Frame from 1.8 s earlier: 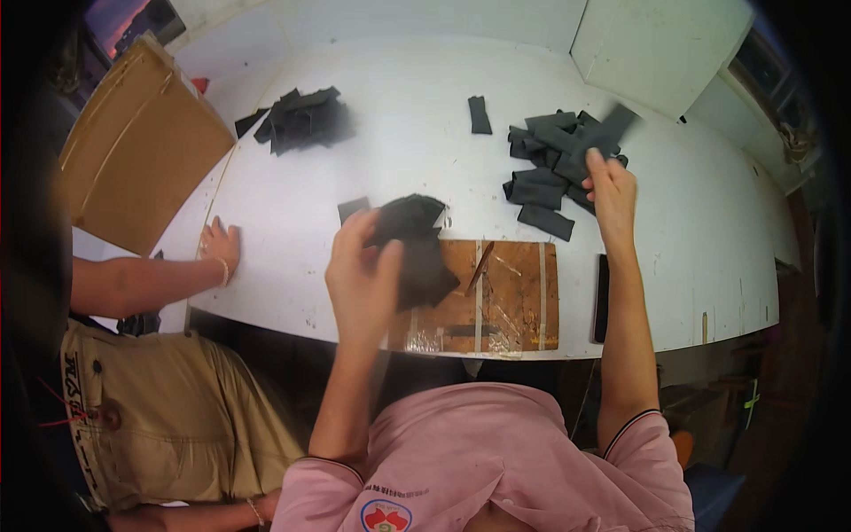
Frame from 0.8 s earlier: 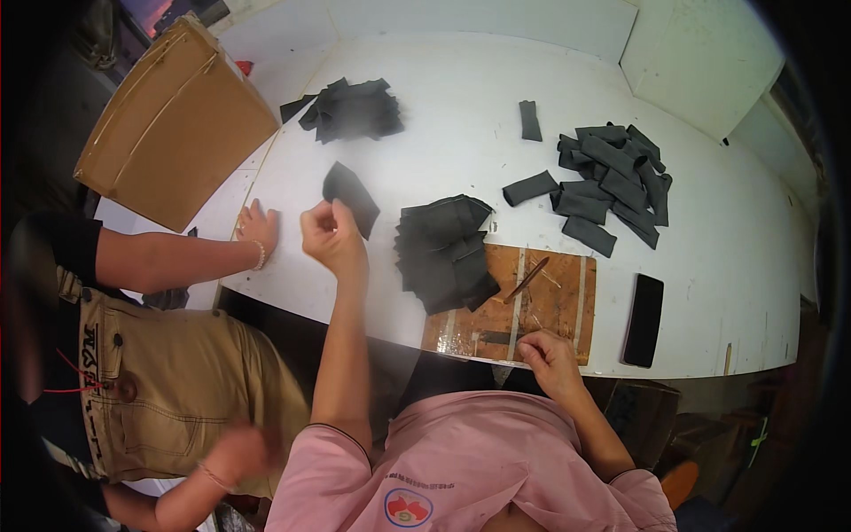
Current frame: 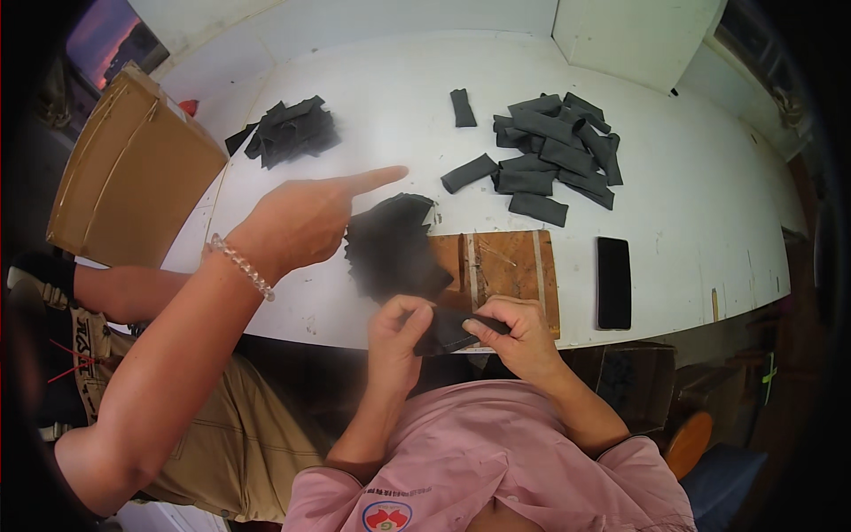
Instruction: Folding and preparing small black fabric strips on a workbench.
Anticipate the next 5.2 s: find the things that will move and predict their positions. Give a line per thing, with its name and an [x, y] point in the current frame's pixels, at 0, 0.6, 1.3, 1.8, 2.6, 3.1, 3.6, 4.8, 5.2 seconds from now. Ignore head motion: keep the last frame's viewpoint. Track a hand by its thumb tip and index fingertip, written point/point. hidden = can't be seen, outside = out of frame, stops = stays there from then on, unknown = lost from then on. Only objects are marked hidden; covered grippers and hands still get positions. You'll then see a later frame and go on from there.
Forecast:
black fabric strip: [452, 330] [475, 316] [487, 305] [489, 316] [472, 301] [485, 306] [478, 297] [582, 171] [556, 145]
left hand: [426, 308]/[429, 309] [433, 300]/[441, 302] [476, 314]/[469, 315] [468, 313]/[467, 315] [481, 316]/[476, 311] [478, 324]/[477, 306] [471, 322]/[466, 303] [394, 346]/[386, 314] [394, 343]/[390, 328]
right hand: [468, 328]/[473, 323] [474, 324]/[476, 313] [497, 310]/[504, 311] [496, 335]/[502, 330] [492, 319]/[494, 309] [496, 317]/[494, 312] [492, 313]/[493, 324] [597, 160]/[590, 161] [556, 142]/[561, 143]

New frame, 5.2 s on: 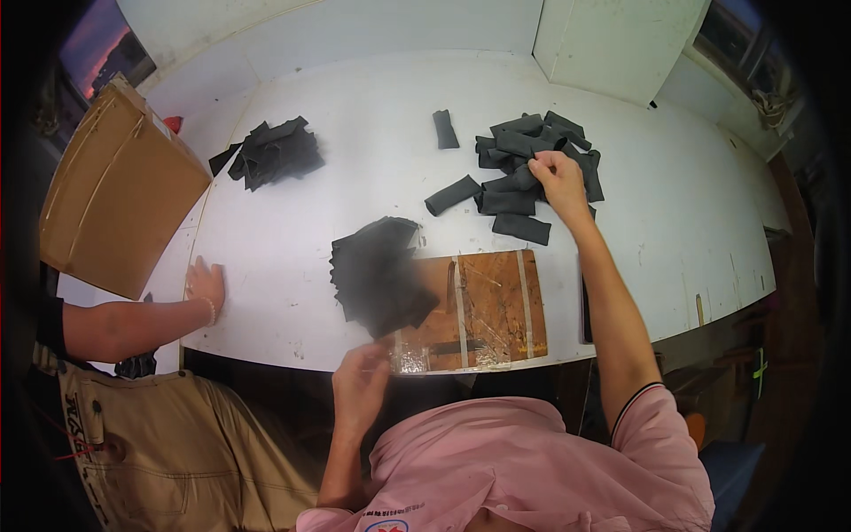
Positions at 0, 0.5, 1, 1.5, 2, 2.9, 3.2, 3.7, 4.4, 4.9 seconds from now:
black fabric strip: [535, 165] [515, 270] [467, 350] [470, 344] [477, 381] [454, 346] [445, 293] [456, 287] [438, 287] [452, 287]
left hand: [381, 368]/[377, 353] [431, 366]/[431, 358] [457, 361]/[452, 336] [467, 362]/[463, 353] [469, 401]/[480, 349] [410, 338]/[448, 262] [417, 283]/[438, 255] [428, 282]/[437, 263] [168, 507]/[142, 487] [436, 286]/[438, 270]
right hand: [534, 162]/[539, 162] [527, 268]/[527, 269] [483, 344]/[488, 340] [480, 347]/[486, 344] [489, 359]/[490, 364] [463, 276]/[471, 291] [461, 274]/[462, 290] [464, 254]/[461, 275] [445, 260]/[444, 280] [467, 293]/[476, 270]

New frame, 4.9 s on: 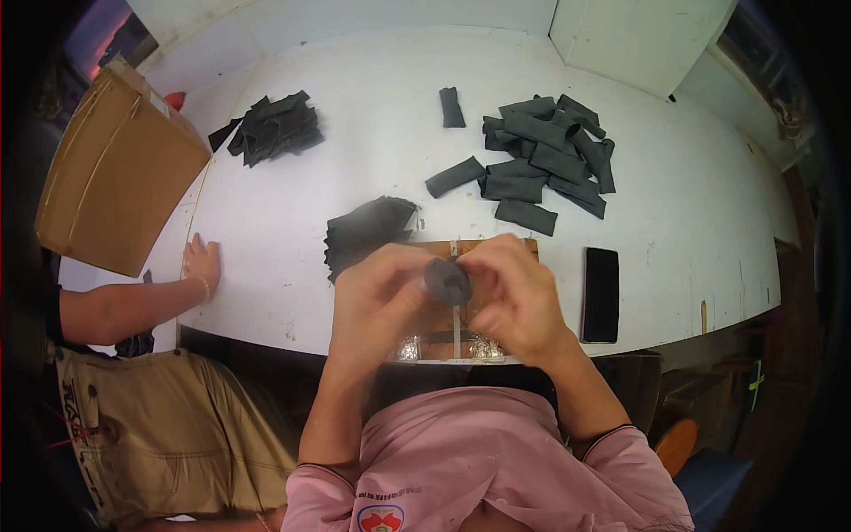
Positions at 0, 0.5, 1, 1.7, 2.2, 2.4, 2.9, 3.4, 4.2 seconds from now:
black fabric strip: [447, 281] [439, 283] [438, 286] [455, 273] [451, 270] [441, 274] [424, 285] [446, 283] [543, 135]
left hand: [430, 278]/[434, 261] [416, 286]/[414, 286] [427, 284]/[427, 266] [464, 283]/[463, 266] [464, 286]/[467, 273] [432, 266]/[433, 247] [411, 267]/[413, 259] [418, 255]/[424, 247] [342, 291]/[336, 290]
right hand: [462, 289]/[475, 263] [443, 298]/[455, 281] [441, 301]/[457, 292] [438, 294]/[452, 295] [437, 302]/[449, 289] [437, 292]/[455, 278] [430, 300]/[458, 297] [434, 296]/[459, 292] [440, 330]/[442, 329]

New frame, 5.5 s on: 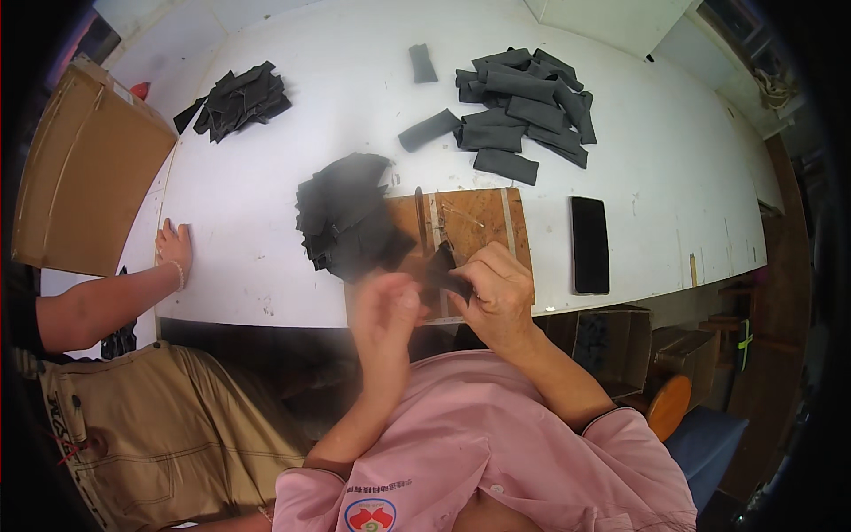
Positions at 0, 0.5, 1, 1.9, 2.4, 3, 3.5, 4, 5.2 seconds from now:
black fabric strip: [441, 271] [441, 269] [427, 281] [442, 318] [433, 282] [395, 198] [421, 203] [454, 222] [406, 219]
left hand: [411, 292]/[409, 284] [423, 285]/[422, 284] [416, 286]/[406, 276] [439, 340]/[446, 284] [402, 263]/[388, 230] [368, 198]/[380, 169] [368, 208]/[387, 171] [414, 235]/[407, 191] [383, 215]/[381, 217]
right hand: [456, 283]/[463, 279] [447, 304]/[455, 285] [443, 286]/[444, 272] [452, 295]/[451, 303] [435, 252]/[448, 249] [416, 180]/[422, 209] [418, 181]/[427, 210] [423, 187]/[426, 214] [412, 238]/[441, 221]

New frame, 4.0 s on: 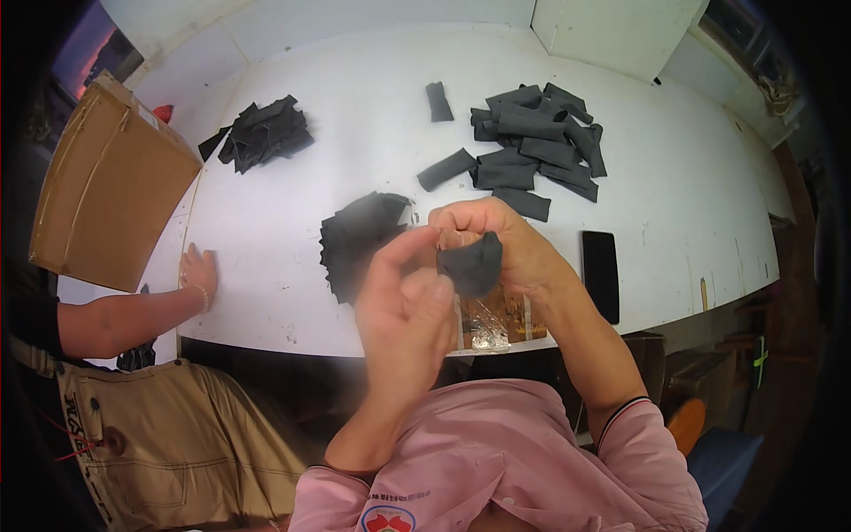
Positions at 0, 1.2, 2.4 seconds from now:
black fabric strip: [471, 265] [426, 261] [429, 263]
left hand: [434, 277]/[428, 236] [406, 258]/[404, 259] [411, 267]/[415, 256]
right hand: [443, 232]/[445, 256] [433, 278]/[459, 262] [431, 288]/[447, 272]

